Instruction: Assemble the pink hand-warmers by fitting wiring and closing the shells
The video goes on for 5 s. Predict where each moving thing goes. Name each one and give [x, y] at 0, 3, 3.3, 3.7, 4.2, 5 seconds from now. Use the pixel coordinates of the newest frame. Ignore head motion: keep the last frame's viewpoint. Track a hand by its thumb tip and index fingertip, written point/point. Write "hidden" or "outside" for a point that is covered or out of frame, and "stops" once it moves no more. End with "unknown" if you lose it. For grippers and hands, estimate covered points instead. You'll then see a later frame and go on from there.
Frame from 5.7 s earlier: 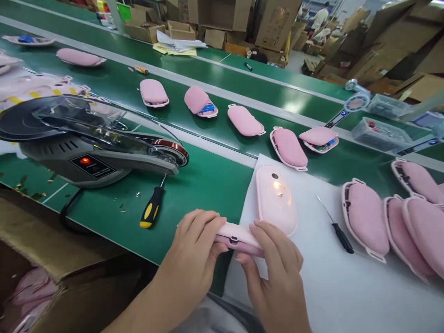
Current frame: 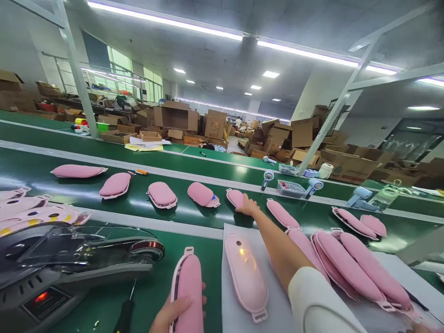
pink hand-warmer with blue battery and wiring: [187, 294] [216, 325] outside outside outside [218, 327]
pink padded hand-warmer: [237, 199] [287, 281] stops
left hand: [190, 290]/[200, 289] [196, 287]/[213, 284] [195, 287]/[217, 295] [199, 290]/[228, 299] [203, 296]/[224, 312] [206, 288]/[223, 296]
right hand: [238, 200]/[241, 196] [231, 273]/[223, 278] [248, 298]/[245, 289] outside [226, 298]/[219, 316] [218, 301]/[224, 312]

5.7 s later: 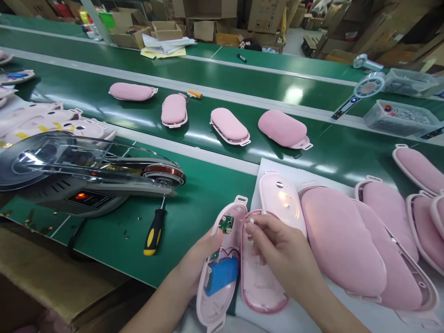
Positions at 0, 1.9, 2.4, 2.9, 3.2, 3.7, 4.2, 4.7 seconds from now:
pink hand-warmer with blue battery and wiring: [234, 264] [234, 275] [232, 275] [234, 276] [233, 277] [233, 280] [232, 277] [231, 270]
right hand: [250, 225]/[244, 231] [251, 231]/[232, 238] [242, 231]/[239, 239] [260, 214]/[253, 214] [241, 241]/[242, 252] [240, 245]/[244, 256] [240, 247]/[244, 265] [270, 279]/[271, 243]

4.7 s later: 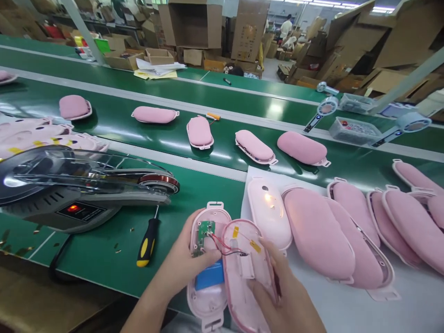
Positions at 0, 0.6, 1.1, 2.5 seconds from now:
pink hand-warmer with blue battery and wiring: [225, 270] [218, 270] [217, 269] [197, 279]
left hand: [221, 247]/[207, 210] [206, 244]/[196, 220] [204, 242]/[193, 223] [186, 250]/[172, 232]
right hand: [262, 275]/[261, 241] [237, 279]/[233, 248] [237, 285]/[226, 240] [263, 256]/[265, 258]

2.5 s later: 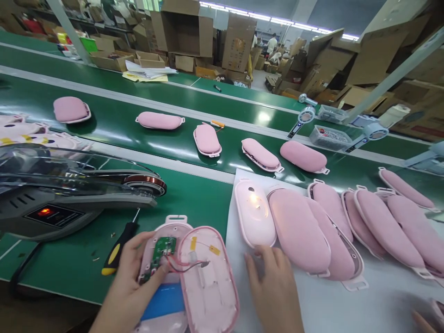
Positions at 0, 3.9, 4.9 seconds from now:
right hand: [248, 256]/[251, 257] [335, 237]/[329, 230] [357, 248]/[364, 244]

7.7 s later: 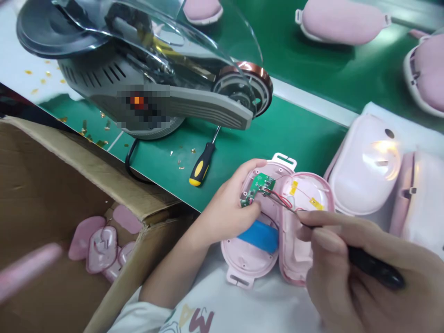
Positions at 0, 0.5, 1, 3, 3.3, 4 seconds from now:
pink hand-warmer with blue battery and wiring: [274, 227] [274, 224] [276, 222] [387, 290] [357, 271] [346, 270]
small black screwdriver: [354, 254] outside outside outside stops
left hand: [257, 202]/[270, 163] [260, 199]/[267, 164] [272, 189]/[261, 158] [362, 255]/[390, 234] [390, 228]/[374, 223] [391, 245]/[361, 190]

